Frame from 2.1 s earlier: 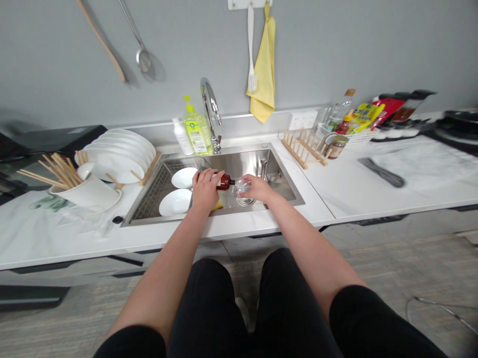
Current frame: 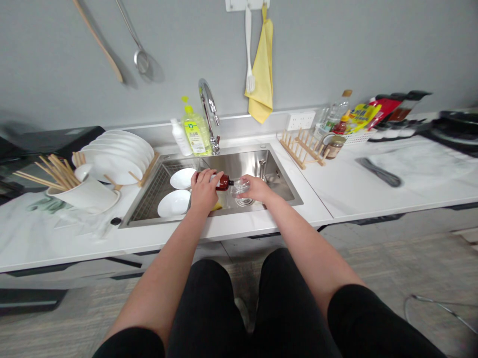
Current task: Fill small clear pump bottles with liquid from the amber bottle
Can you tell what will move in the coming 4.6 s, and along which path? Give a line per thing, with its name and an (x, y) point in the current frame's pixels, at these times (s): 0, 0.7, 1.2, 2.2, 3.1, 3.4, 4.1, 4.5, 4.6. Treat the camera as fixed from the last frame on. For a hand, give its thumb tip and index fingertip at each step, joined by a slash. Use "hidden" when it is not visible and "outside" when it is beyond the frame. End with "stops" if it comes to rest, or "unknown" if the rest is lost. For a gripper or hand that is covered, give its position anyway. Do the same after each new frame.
amber bottle: (218, 182) (218, 182) (218, 183) (218, 183) (218, 181) (219, 181) (201, 209) (203, 218) (203, 218)
left hand: (213, 187)/(223, 174) (214, 186)/(223, 173) (214, 187)/(223, 174) (214, 186)/(224, 174) (214, 187)/(221, 172) (216, 189)/(218, 172) (210, 217)/(195, 197) (213, 230)/(202, 205) (213, 230)/(202, 205)
right hand: (237, 197)/(239, 182) (237, 197)/(239, 182) (237, 198)/(239, 183) (237, 198)/(239, 182) (237, 196)/(238, 180) (236, 194)/(238, 177) (238, 189)/(243, 173) (240, 192)/(247, 174) (241, 201)/(247, 181)

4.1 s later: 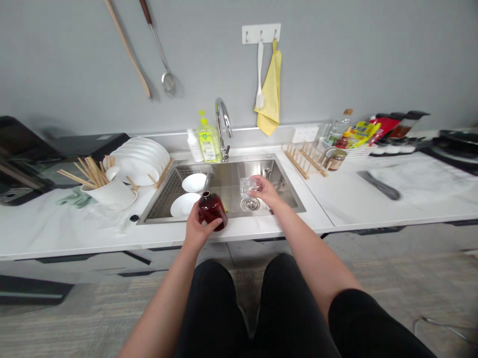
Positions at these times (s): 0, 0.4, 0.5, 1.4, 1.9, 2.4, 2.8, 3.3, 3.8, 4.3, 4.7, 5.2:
small clear square bottle: (250, 186) (253, 189) (253, 197) (257, 220) (258, 220) (265, 231) (286, 286) (267, 310) (269, 318) (267, 327) (264, 327) (266, 333)
white pump top with tube: (124, 224) (124, 224) (124, 224) (124, 224) (119, 226) (104, 249) (213, 307) (239, 313) (257, 331) (258, 348) (250, 321) (257, 340)
left hand: (220, 218)/(207, 200) (223, 230)/(214, 208) (223, 230)/(213, 207) (142, 226)/(139, 224) (126, 227)/(112, 230) (115, 257)/(112, 252) (211, 322)/(209, 303) (248, 326)/(246, 315) (261, 345)/(290, 321) outside/(299, 347) (261, 338)/(260, 287) (250, 357)/(281, 324)
right hand: (246, 194)/(250, 180) (249, 197)/(255, 181) (249, 205)/(255, 188) (255, 233)/(260, 211) (256, 231)/(261, 210) (262, 243)/(270, 217) (280, 308)/(289, 265) (262, 335)/(268, 286) (260, 340)/(266, 293) (256, 356)/(261, 303) outside/(260, 302) outside/(260, 307)

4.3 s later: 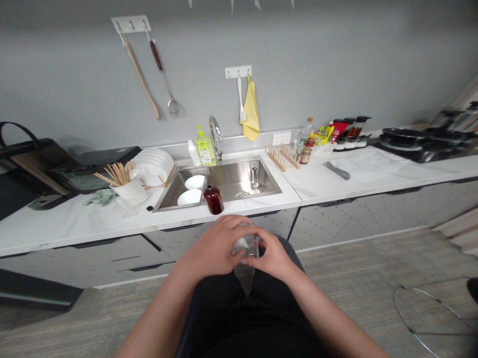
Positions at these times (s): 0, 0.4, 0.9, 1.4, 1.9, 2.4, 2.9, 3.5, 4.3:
small clear square bottle: (248, 246) (246, 246) (247, 249) (246, 248) (246, 251) (246, 248) (246, 248) (246, 245) (281, 196)
white pump top with tube: (240, 245) (237, 240) (240, 246) (240, 242) (241, 250) (240, 242) (239, 244) (239, 239) (277, 196)
left hand: (241, 248)/(259, 235) (243, 246)/(242, 219) (237, 253)/(252, 230) (241, 253)/(248, 229) (236, 256)/(254, 239) (237, 254)/(247, 226) (243, 248)/(246, 238) (241, 244)/(245, 230) (184, 195)/(184, 196)
right hand: (242, 261)/(244, 234) (241, 264)/(244, 234) (243, 263)/(244, 236) (244, 262)/(245, 236) (241, 267)/(242, 239) (244, 261)/(244, 235) (242, 263)/(243, 236) (241, 262)/(245, 235) (276, 201)/(287, 193)

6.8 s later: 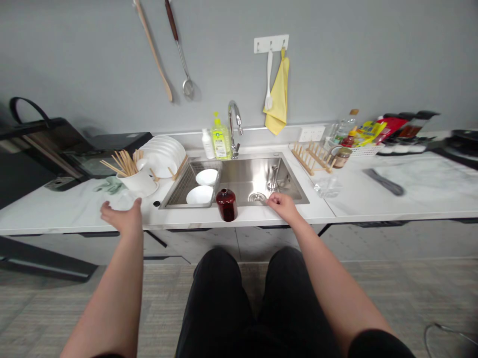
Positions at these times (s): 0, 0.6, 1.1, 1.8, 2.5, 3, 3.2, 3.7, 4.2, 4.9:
small clear square bottle: hidden (144, 235) (256, 261) (262, 269) (262, 266) (264, 262) (260, 270) (256, 274) stops
white pump top with tube: hidden (144, 239) (253, 259) (250, 271) (253, 270) (257, 264) (250, 273) (246, 277) (247, 280) (246, 274)
right hand: (265, 200)/(271, 206) (266, 201)/(272, 206) (266, 290)/(259, 249) (250, 295)/(256, 260) (252, 293)/(257, 259) (256, 290)/(260, 260) (251, 299)/(256, 264) stops

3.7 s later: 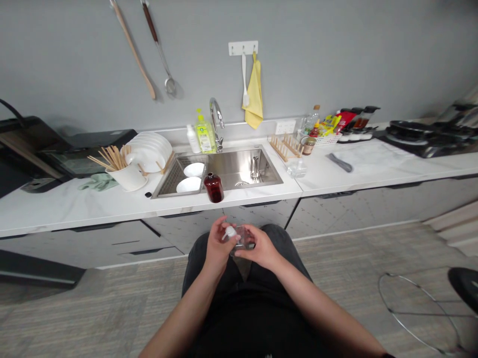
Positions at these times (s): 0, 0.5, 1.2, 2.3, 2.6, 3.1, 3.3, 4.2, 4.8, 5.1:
small clear square bottle: (241, 240) (240, 239) (241, 238) (242, 230) (243, 222) (250, 210) (253, 208) (254, 206) (258, 203) (254, 190)
white pump top with tube: (231, 232) (232, 233) (230, 229) (226, 216) (219, 212) (140, 207) (123, 205) (140, 201) stops
left hand: (239, 236)/(227, 220) (234, 236)/(225, 221) (237, 233)/(230, 223) (230, 219)/(231, 210) (222, 215)/(222, 208) (148, 205)/(140, 204) (133, 202)/(126, 202) (148, 201)/(138, 198) (154, 192)/(144, 187) (216, 194)/(204, 178)
right hand: (233, 255)/(237, 230) (234, 255)/(237, 231) (235, 253)/(238, 229) (239, 240)/(243, 217) (238, 233)/(242, 211) (247, 218)/(253, 202) (249, 215)/(255, 201) (250, 214)/(257, 201) (255, 210)/(263, 197) (251, 196)/(258, 185)

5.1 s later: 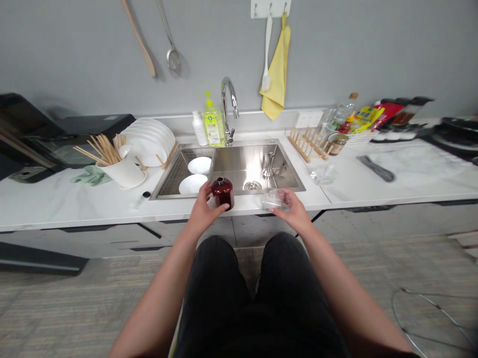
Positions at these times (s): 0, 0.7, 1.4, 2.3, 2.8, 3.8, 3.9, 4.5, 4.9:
amber bottle: (223, 193) (227, 156) stops
small clear square bottle: (273, 200) (255, 162) (248, 157) (250, 160) stops
left hand: (227, 204)/(212, 181) (234, 164)/(227, 146) (232, 162)/(230, 148) (227, 161)/(232, 147) (226, 159)/(233, 147) stops
right hand: (269, 209)/(277, 194) (254, 170)/(255, 159) (246, 164)/(248, 156) (244, 165)/(247, 157) stops

